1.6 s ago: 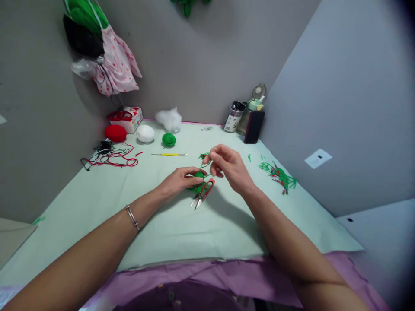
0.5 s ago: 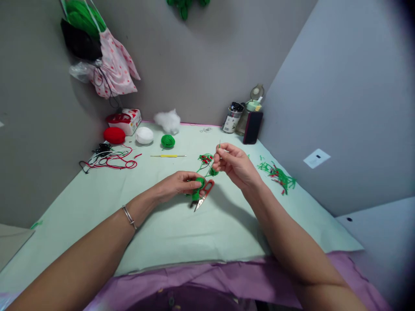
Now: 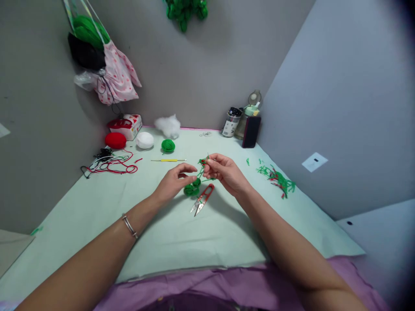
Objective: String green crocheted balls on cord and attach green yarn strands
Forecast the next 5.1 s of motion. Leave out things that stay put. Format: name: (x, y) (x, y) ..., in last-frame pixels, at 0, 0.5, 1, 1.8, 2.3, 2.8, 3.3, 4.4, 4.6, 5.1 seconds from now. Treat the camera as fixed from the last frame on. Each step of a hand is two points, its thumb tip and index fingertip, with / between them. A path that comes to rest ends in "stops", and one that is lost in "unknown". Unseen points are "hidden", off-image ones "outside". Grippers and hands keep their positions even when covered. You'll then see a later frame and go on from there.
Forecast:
metal yarn needle: (207, 160) (196, 168) (195, 167) (195, 167) (195, 172) (195, 171) (196, 170) (192, 169) (193, 168) hidden
left hand: (199, 176)/(198, 173) (195, 164)/(206, 178) (197, 170)/(201, 170) (191, 172)/(200, 161) (192, 174)/(199, 164) (192, 175)/(199, 165) (191, 176)/(198, 168) (190, 169)/(195, 170) (190, 170)/(195, 169) (191, 173)/(199, 168)
right hand: (207, 160)/(208, 163) (200, 169)/(196, 170) (202, 164)/(202, 165) (198, 169)/(195, 169) (197, 172)/(195, 174) stops

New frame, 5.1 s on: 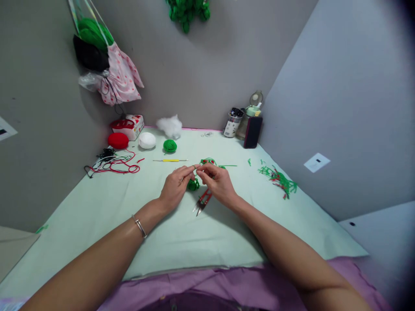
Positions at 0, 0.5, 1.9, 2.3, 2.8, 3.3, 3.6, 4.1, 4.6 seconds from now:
left hand: (193, 173)/(201, 168) (193, 173)/(202, 169) (191, 174)/(198, 168) (191, 174)/(199, 168) (193, 171)/(194, 172) (193, 171)/(192, 172) (194, 171)/(193, 173) (192, 172)/(191, 175) (193, 172)/(193, 172)

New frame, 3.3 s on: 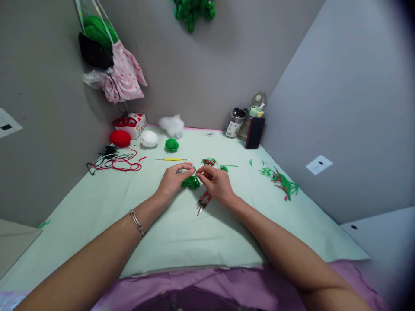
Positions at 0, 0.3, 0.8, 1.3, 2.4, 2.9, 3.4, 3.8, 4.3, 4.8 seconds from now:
string of green crocheted balls: (191, 182) (191, 182) (191, 181) (191, 182) (193, 181) (194, 182) (193, 182) (196, 184) (204, 184) (196, 175)
metal yarn needle: hidden hidden hidden hidden (196, 169) (202, 161) (199, 169) (198, 169) (203, 163) (202, 165)
left hand: (195, 170)/(194, 172) (195, 170)/(194, 172) (194, 171)/(192, 174) (195, 171)/(194, 171) (195, 166)/(198, 169) (197, 171)/(196, 173) (197, 170)/(197, 170) (197, 182)/(191, 176) (203, 185)/(202, 178) (194, 171)/(194, 163)
right hand: (197, 175)/(198, 177) (197, 175)/(198, 177) (198, 174)/(198, 177) (198, 175)/(198, 177) (199, 173)/(198, 175) (206, 164)/(207, 168) (202, 168)/(204, 171) (207, 164)/(208, 166) (205, 167)/(204, 166) (207, 167)/(202, 168)

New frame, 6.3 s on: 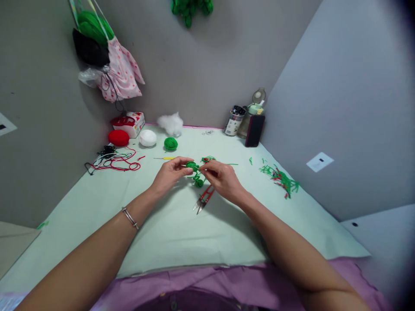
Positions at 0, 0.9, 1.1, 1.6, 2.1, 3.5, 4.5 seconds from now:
string of green crocheted balls: (195, 174) (196, 173) (192, 172) (193, 174) (197, 180) (191, 183) (190, 183)
red thread snips: (206, 198) (206, 198) (206, 198) (206, 198) (206, 198) (206, 198) (198, 172)
left hand: (195, 170)/(194, 162) (196, 172)/(195, 163) (196, 171)/(194, 162) (197, 173)/(196, 166) (203, 180)/(197, 174) (189, 169)/(196, 164) (188, 175)/(195, 160)
right hand: (204, 171)/(200, 175) (200, 172)/(200, 175) (200, 172)/(199, 173) (198, 173)/(201, 171) (199, 171)/(200, 173) (212, 169)/(208, 169) (199, 172)/(199, 182)

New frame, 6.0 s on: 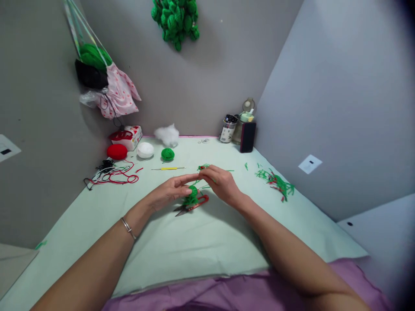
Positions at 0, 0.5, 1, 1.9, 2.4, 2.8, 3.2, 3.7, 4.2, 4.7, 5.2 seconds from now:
string of green crocheted balls: (191, 196) (192, 195) (177, 184) (168, 200) stops
small red and green crocheted ornament with yarn tail: (205, 170) (205, 170) (205, 170) (205, 171) (205, 170) (197, 175) (195, 191) (186, 196) (169, 185) (172, 186) (172, 187)
short green yarn offcut: (200, 191) (200, 191) (200, 191) (200, 191) (200, 191) (200, 191) (200, 191) (200, 191) (200, 191) (205, 214) (203, 214)
left hand: (193, 192)/(202, 176) (191, 189)/(200, 175) (175, 169)/(181, 165) (177, 175)/(179, 175) (179, 178)/(179, 180) (188, 177)/(184, 173) (186, 174)/(185, 166) (196, 184)/(198, 192) (178, 164)/(181, 170) (181, 168)/(184, 173) (182, 168)/(184, 174)

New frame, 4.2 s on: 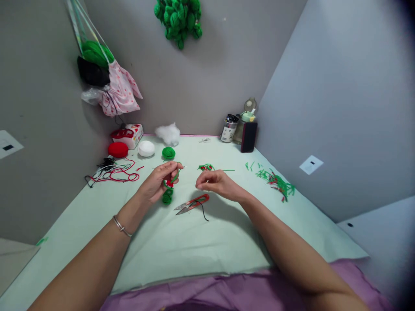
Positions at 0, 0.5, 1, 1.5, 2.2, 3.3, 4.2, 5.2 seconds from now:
small red and green crocheted ornament with yarn tail: (170, 183) (172, 185) (173, 185) (173, 186) (198, 197) (187, 183) (193, 185) hidden
short green yarn offcut: (204, 213) (205, 213) (203, 213) (247, 157) hidden hidden hidden hidden
left hand: (178, 163)/(182, 169) (182, 166)/(185, 172) (182, 167)/(185, 172) (182, 168)/(185, 173) (197, 180)/(199, 187) (189, 170)/(193, 176) (191, 180)/(198, 168) (190, 181)/(198, 169)
right hand: (198, 186)/(199, 189) (201, 195)/(198, 199) (201, 198)/(200, 204) (249, 154)/(247, 156) (199, 172)/(201, 175) (197, 174)/(199, 177) (197, 176)/(193, 179) (197, 177)/(194, 180)

